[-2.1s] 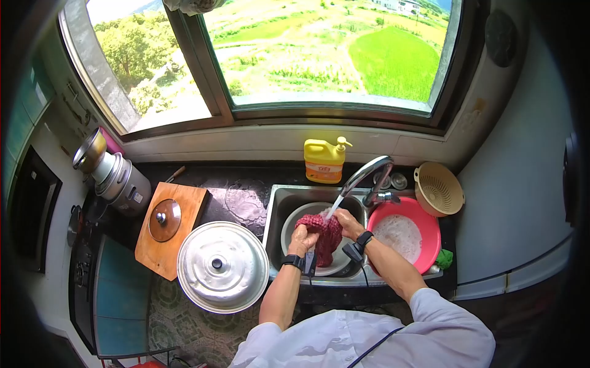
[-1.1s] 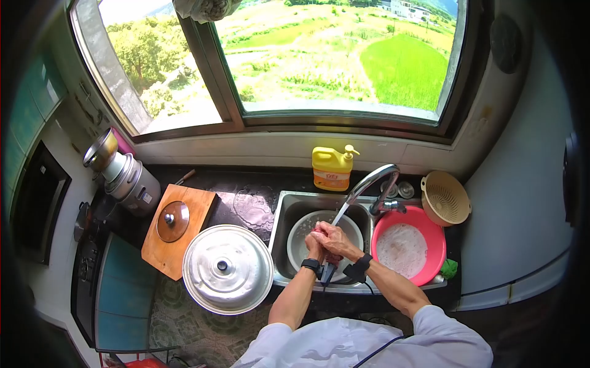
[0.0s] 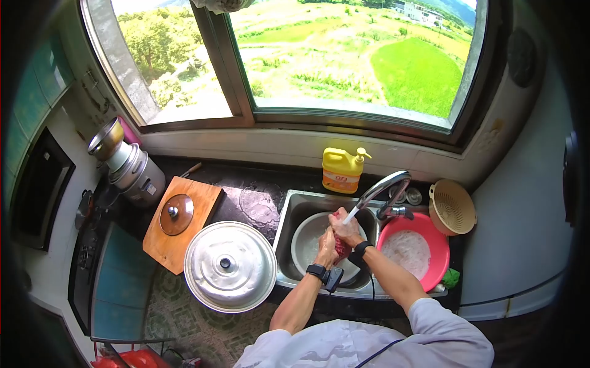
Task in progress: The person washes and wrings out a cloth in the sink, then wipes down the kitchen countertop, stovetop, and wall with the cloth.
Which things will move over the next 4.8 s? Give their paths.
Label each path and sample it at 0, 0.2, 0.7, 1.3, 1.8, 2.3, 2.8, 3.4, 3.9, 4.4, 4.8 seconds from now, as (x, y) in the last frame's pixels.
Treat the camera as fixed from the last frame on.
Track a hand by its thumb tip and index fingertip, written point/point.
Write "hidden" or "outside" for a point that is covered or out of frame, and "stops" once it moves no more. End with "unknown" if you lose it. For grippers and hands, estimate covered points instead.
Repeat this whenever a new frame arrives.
red checkered cloth: (342, 245) (336, 249) (337, 251) (342, 241) (319, 243) (336, 250) (326, 238) (335, 245) (342, 244) (330, 245) (325, 249)
left hand: (332, 222)/(339, 226) (320, 224)/(327, 224) (334, 235)/(335, 240) (345, 227)/(350, 226) (321, 233)/(332, 230) (339, 226)/(341, 229) (324, 229)/(338, 234) (302, 235)/(300, 238) (309, 226)/(307, 223) (304, 229)/(304, 226) (317, 263)/(317, 263)
right hand: (331, 216)/(336, 218) (325, 227)/(328, 224) (329, 231)/(327, 228) (348, 219)/(338, 223) (314, 241)/(319, 238) (337, 236)/(332, 239) (315, 241)/(323, 243) (351, 224)/(355, 225) (376, 217)/(377, 215) (362, 233)/(363, 230) (343, 259)/(341, 250)

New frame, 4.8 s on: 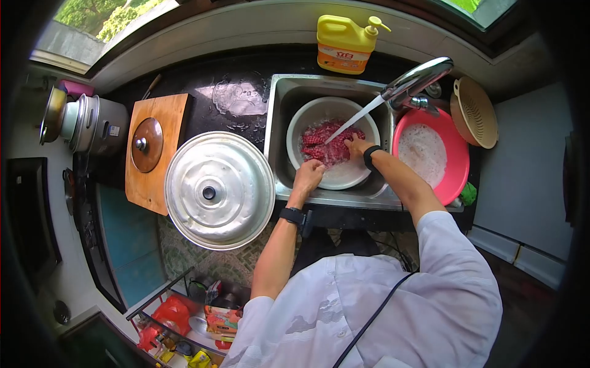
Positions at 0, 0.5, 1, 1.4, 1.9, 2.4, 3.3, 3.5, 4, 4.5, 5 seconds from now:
red checkered cloth: (328, 144) (330, 149) (337, 140) (332, 157) (337, 141) (330, 140) (338, 136) (337, 138) (335, 146) (324, 156) (330, 134)
left hand: (322, 166)/(321, 166) (319, 157)/(312, 146) (328, 136)/(326, 131) (315, 150)/(323, 150) (307, 123)/(315, 129) (317, 150)/(317, 150) (327, 120)/(327, 134) (336, 111)/(341, 120) (300, 124)/(296, 122) (317, 148)/(327, 150) (307, 126)/(310, 128)
right hand: (351, 156)/(347, 144) (332, 147)/(321, 137) (346, 156)/(341, 139) (329, 156)/(326, 156) (357, 115)/(365, 117) (340, 167)/(340, 165) (354, 134)/(348, 127) (343, 135)/(336, 126) (348, 118)/(348, 119) (327, 152)/(326, 153) (352, 123)/(351, 113)

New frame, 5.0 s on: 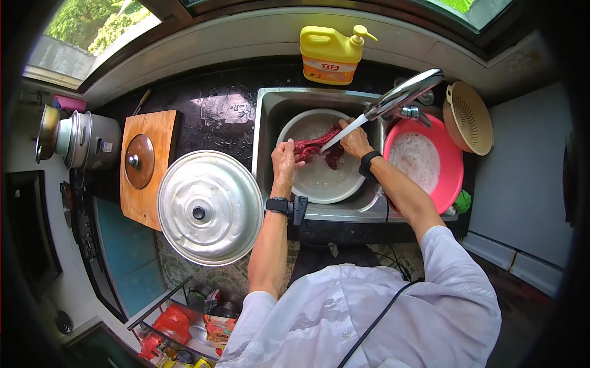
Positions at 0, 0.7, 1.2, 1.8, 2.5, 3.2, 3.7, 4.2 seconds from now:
red checkered cloth: (318, 148) (328, 158) (323, 160) (314, 171) (325, 170) (340, 169) (334, 160) (341, 157)
left hand: (294, 142)/(298, 143) (327, 171)/(324, 164) (309, 154)/(305, 153) (299, 181)/(296, 177) (343, 168)/(330, 170) (295, 177)/(290, 176) (325, 153)/(318, 149) (331, 175)/(324, 158)
right hand: (342, 135)/(340, 125) (330, 152)/(327, 155) (343, 166)/(343, 146) (325, 195)/(322, 177) (293, 188)/(289, 186) (327, 149)/(328, 147) (346, 153)/(340, 139) (353, 124)/(346, 122)

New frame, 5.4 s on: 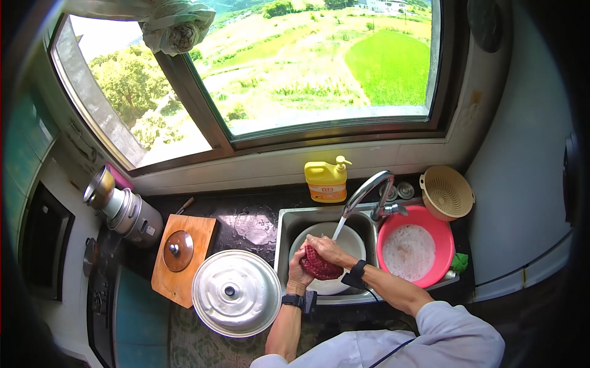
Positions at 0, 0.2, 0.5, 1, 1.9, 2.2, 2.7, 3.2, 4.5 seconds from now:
left hand: (305, 250)/(312, 238) (311, 250)/(313, 237) (304, 244)/(304, 240) (320, 250)/(315, 250) (319, 250)/(317, 248) (316, 253)/(306, 247) (310, 248)/(310, 238) (329, 253)/(323, 251) (320, 244)/(313, 243)
right hand: (310, 239)/(306, 246) (303, 237)/(307, 238) (311, 255)/(305, 249) (323, 273)/(329, 267) (314, 277)/(317, 274) (318, 270)/(324, 257) (317, 260)/(308, 262) (320, 277)/(322, 274) (319, 270)/(323, 272)

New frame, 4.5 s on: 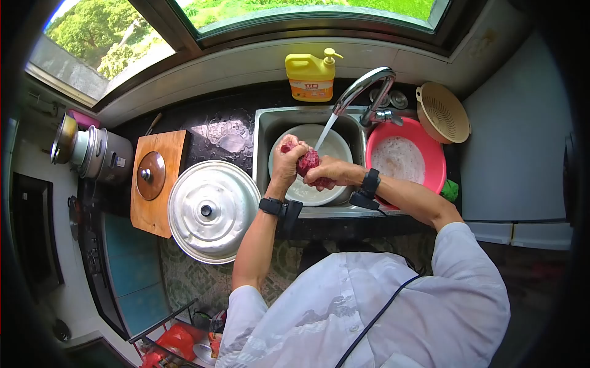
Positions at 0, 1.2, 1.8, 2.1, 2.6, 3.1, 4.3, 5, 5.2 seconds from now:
red checkered cloth: (307, 163) (309, 176) (303, 195) (274, 253) (258, 313) (202, 319) (114, 333) (85, 326) (91, 319)
chrome faucet lever: (388, 117) (388, 117) (388, 117) (388, 117) (385, 126) (315, 306) hidden hidden hidden
left hand: (306, 147)/(297, 146) (300, 158)/(298, 161) (281, 197)/(279, 173) (259, 251)/(260, 231) (229, 318)/(236, 302) (189, 333)/(189, 318) (110, 336)/(109, 336) (87, 340)/(87, 338) (91, 337)/(94, 338)
right hand: (305, 179)/(310, 181) (311, 192)/(321, 171) (316, 185)/(306, 181) (296, 271)/(280, 249) (382, 122)/(380, 117) (198, 305)/(190, 298) (107, 324)/(111, 322) (74, 316)/(73, 314) (70, 302)/(69, 299)

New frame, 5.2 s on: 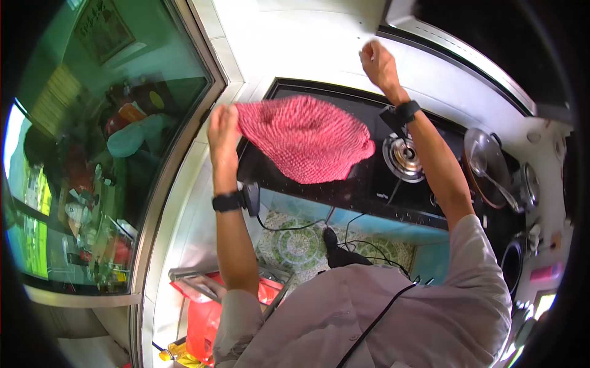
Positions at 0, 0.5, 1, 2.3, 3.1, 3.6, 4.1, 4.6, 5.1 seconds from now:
red checkered cloth: (304, 138) (291, 128) (280, 134) (338, 133) (372, 114) (275, 87) (234, 121) (189, 164) (235, 93)
left hand: (231, 106)/(227, 106) (261, 184)/(258, 191) (261, 180)/(259, 184) (263, 183)/(264, 191) (260, 176)/(259, 184) (261, 180)/(262, 187) (261, 178)/(261, 184) (266, 192)/(260, 186) (257, 188)/(258, 197)
right hand: (359, 54)/(365, 53) (288, 135)/(283, 126) (259, 159)/(257, 155) (338, 122)/(343, 115) (385, 103)/(390, 98) (270, 75)/(274, 77) (227, 120)/(229, 117) (192, 186)/(192, 181) (234, 94)/(233, 89)

